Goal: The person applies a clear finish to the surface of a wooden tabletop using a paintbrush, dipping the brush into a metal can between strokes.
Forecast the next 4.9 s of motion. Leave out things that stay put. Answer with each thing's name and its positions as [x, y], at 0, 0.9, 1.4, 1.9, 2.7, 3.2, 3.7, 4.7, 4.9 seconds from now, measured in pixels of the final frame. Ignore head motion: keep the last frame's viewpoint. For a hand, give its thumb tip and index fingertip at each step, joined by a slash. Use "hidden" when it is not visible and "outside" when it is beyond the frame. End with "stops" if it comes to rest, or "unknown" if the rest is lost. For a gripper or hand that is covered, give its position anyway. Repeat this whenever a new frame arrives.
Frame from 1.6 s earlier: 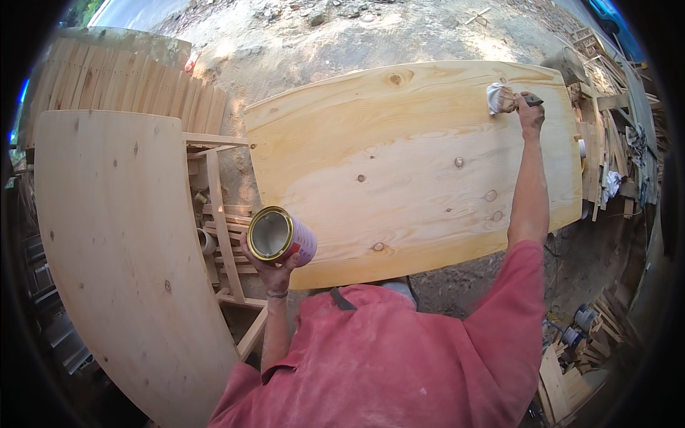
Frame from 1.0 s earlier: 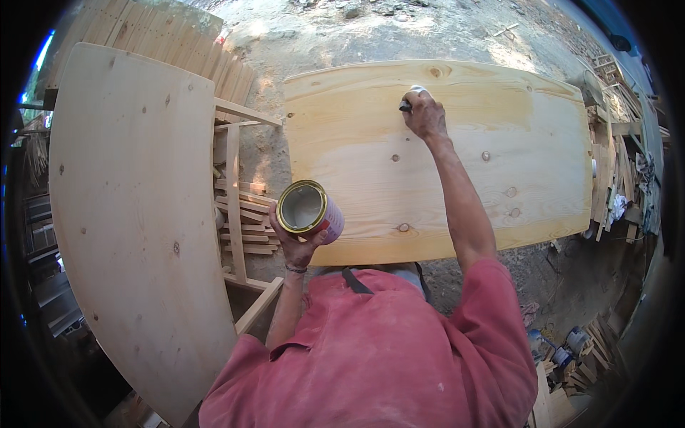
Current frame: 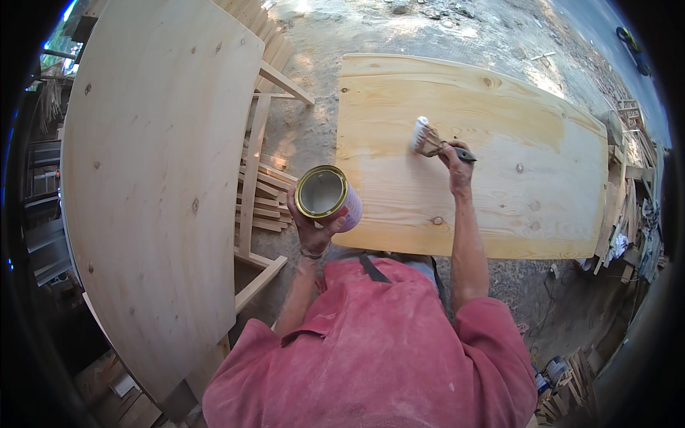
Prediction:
open metal can with gold rim: [327, 197] [320, 195] [344, 188] [363, 183] [359, 181] [335, 191] [344, 189] [359, 192] [357, 201]
paintbrush with white cloth-wrapped tip: [439, 144] [395, 137] [554, 168] [484, 151] [532, 143] [398, 158] [548, 179] [443, 175] [408, 208]
left hand: [345, 222]/[296, 186] [336, 218]/[287, 184] [358, 210]/[309, 171] [375, 205]/[328, 163] [373, 203]/[321, 167] [349, 211]/[297, 178] [357, 210]/[306, 173] [371, 220]/[327, 177] [376, 232]/[323, 182]
right hand: [446, 147]/[449, 144] [405, 137]/[408, 133] [558, 167]/[560, 166] [473, 158]/[473, 155] [523, 145]/[524, 143] [404, 154]/[406, 155] [555, 177]/[557, 178] [464, 191]/[474, 183] [426, 220]/[434, 210]

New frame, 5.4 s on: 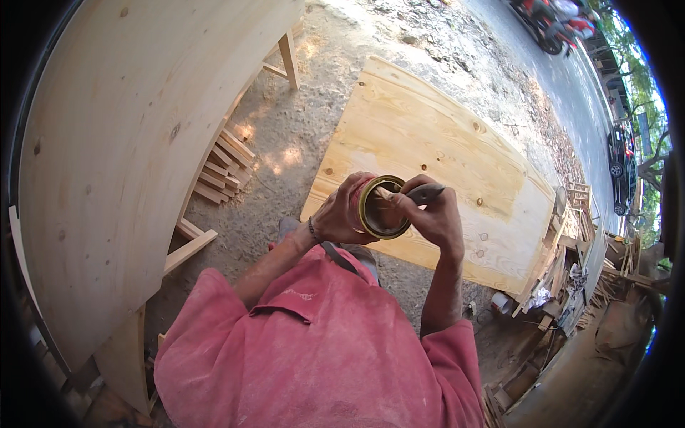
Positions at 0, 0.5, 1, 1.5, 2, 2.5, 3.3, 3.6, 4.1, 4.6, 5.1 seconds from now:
open metal can with gold rim: [380, 207] [375, 201] [355, 182] [301, 170] [291, 171] [294, 171] [338, 183] [378, 201] [396, 212] [393, 216] [396, 222]
paintbrush with white cloth-wrapped tip: [402, 199] [410, 205] [415, 193] [392, 185] [368, 167] [456, 204] [464, 204] [487, 216] [490, 216] [497, 210] [489, 208]
left hand: [376, 238]/[366, 172] [371, 229]/[361, 169] [361, 214]/[336, 157] [314, 198]/[275, 150] [306, 198]/[261, 152] [310, 200]/[266, 154] [348, 209]/[305, 160] [385, 226]/[347, 176] [402, 238]/[367, 189] [402, 240]/[365, 193] [404, 243]/[368, 200]
right hand: [399, 197]/[404, 197] [409, 200]/[412, 204] [444, 201]/[446, 195] [407, 192]/[409, 190] [379, 168]/[382, 167] [464, 204]/[464, 205] [471, 204]/[471, 204] [496, 215]/[496, 215] [498, 216]/[497, 215] [503, 210]/[502, 209] [493, 215]/[495, 213]

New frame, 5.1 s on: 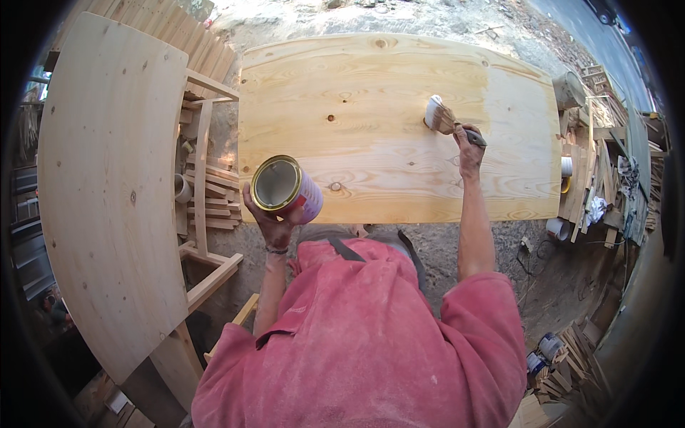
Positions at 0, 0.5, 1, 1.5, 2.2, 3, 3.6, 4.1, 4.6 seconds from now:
open metal can with gold rim: [286, 189] [293, 190] [296, 186] [292, 196] [251, 184] [272, 190] [270, 180] [290, 196] [303, 196]
paintbrush with white cloth-wrapped tip: [451, 123] [454, 126] [404, 150] [509, 137] [412, 167] [391, 176] [319, 181] [306, 187] [313, 199]
left hand: [303, 208]/[247, 182] [312, 209]/[253, 183] [313, 206]/[256, 176] [310, 216]/[255, 186] [263, 203]/[215, 176] [289, 217]/[238, 176] [294, 206]/[234, 164] [309, 225]/[254, 171] [316, 227]/[272, 169]
right hand: [458, 128]/[462, 126] [460, 129]/[464, 128] [413, 149]/[415, 147] [504, 134]/[507, 135] [422, 164]/[423, 163] [379, 187]/[378, 183] [336, 199]/[345, 187] [303, 177]/[311, 176] [309, 198]/[315, 194]

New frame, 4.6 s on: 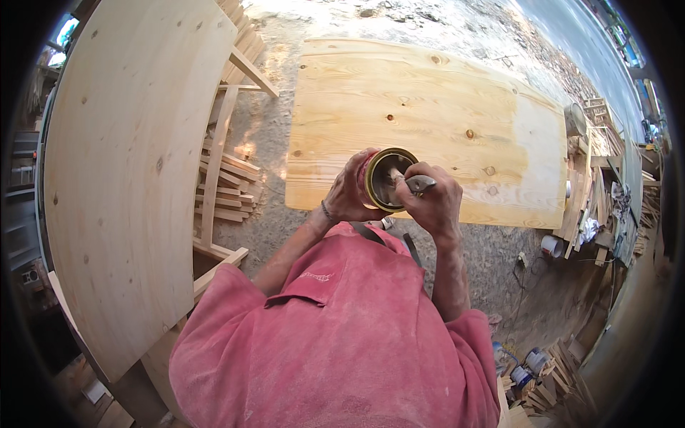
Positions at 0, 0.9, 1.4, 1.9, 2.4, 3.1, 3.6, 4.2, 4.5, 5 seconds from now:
open metal can with gold rim: [390, 180] [408, 172] [382, 159] [354, 158] [353, 155] [380, 169] [356, 175] [257, 165] [246, 161] [242, 167]
paintbrush with white cloth-wrapped tip: [407, 182] [478, 185] [448, 201] [464, 188] [445, 188] [468, 200] [522, 181] [332, 181] [422, 205] [448, 214]
left hand: [391, 212]/[368, 149] [402, 203]/[386, 140] [389, 189]/[369, 135] [367, 194]/[325, 134] [365, 186]/[320, 132] [391, 196]/[344, 145] [370, 203]/[318, 158] [272, 186]/[220, 157] [257, 181]/[214, 149] [255, 189]/[211, 155]
right hand: [402, 181]/[409, 178] [500, 203]/[507, 198] [459, 205]/[463, 204] [458, 194]/[458, 188] [452, 187]/[453, 186] [468, 205]/[468, 203] [516, 180]/[519, 178] [331, 187]/[333, 183] [431, 205]/[434, 203] [441, 221]/[444, 218]

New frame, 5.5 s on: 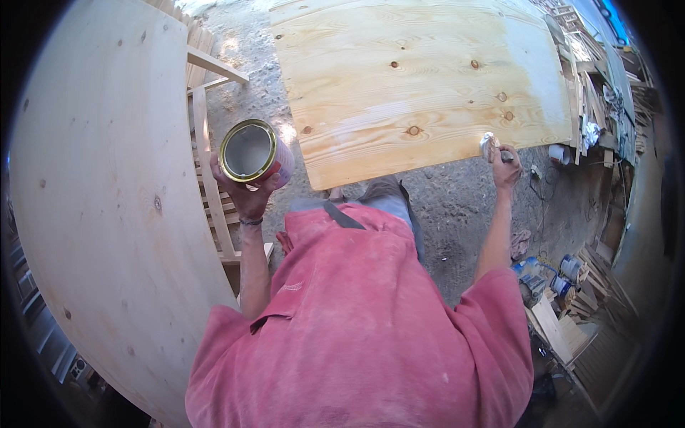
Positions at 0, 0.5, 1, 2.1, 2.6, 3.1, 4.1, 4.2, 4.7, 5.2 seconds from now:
open metal can with gold rim: [255, 155] [250, 165] [237, 180] [231, 184] [237, 179] [281, 173] [537, 177] [542, 179] [568, 172] [578, 158]
paintbrush with white cloth-wrapped tip: [496, 151] [332, 148] [450, 92] [358, 110] [387, 124] [398, 124] [569, 196] [573, 195] [584, 172] [599, 162]
left hand: [280, 177]/[217, 153] [274, 181]/[211, 168] [260, 195]/[202, 188] [254, 195]/[199, 194] [261, 191]/[202, 186] [316, 193]/[243, 175] [524, 201]/[540, 154] [529, 202]/[545, 155] [559, 191]/[570, 150] [569, 175]/[580, 138]
right hand: [499, 150]/[502, 149] [331, 148]/[333, 146] [451, 87]/[455, 86] [365, 102]/[365, 100] [395, 116]/[395, 114] [397, 136]/[396, 132] [571, 207]/[576, 203] [578, 202]/[580, 199] [584, 171]/[585, 170] [600, 159]/[600, 158]

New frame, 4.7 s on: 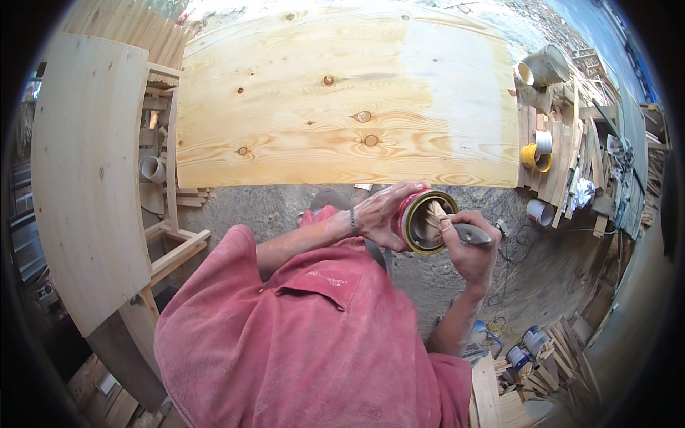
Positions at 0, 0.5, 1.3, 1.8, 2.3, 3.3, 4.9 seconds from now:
open metal can with gold rim: [425, 221] [459, 203] [410, 164] [298, 150] [295, 130] [300, 138] [311, 117]
paintbrush with white cloth-wrapped tip: [449, 225] [496, 212] [471, 137] [396, 112] [389, 118] [406, 116] [502, 43]
left hand: [407, 246]/[425, 184] [442, 227]/[456, 167] [425, 191]/[397, 150] [329, 170]/[273, 144] [325, 154]/[259, 130] [330, 160]/[265, 138] [336, 136]/[270, 114]
right hand: [449, 223]/[453, 221] [500, 208]/[503, 206] [496, 158]/[490, 145] [409, 118]/[410, 112] [404, 121]/[405, 116] [417, 119]/[420, 115] [504, 36]/[506, 37]

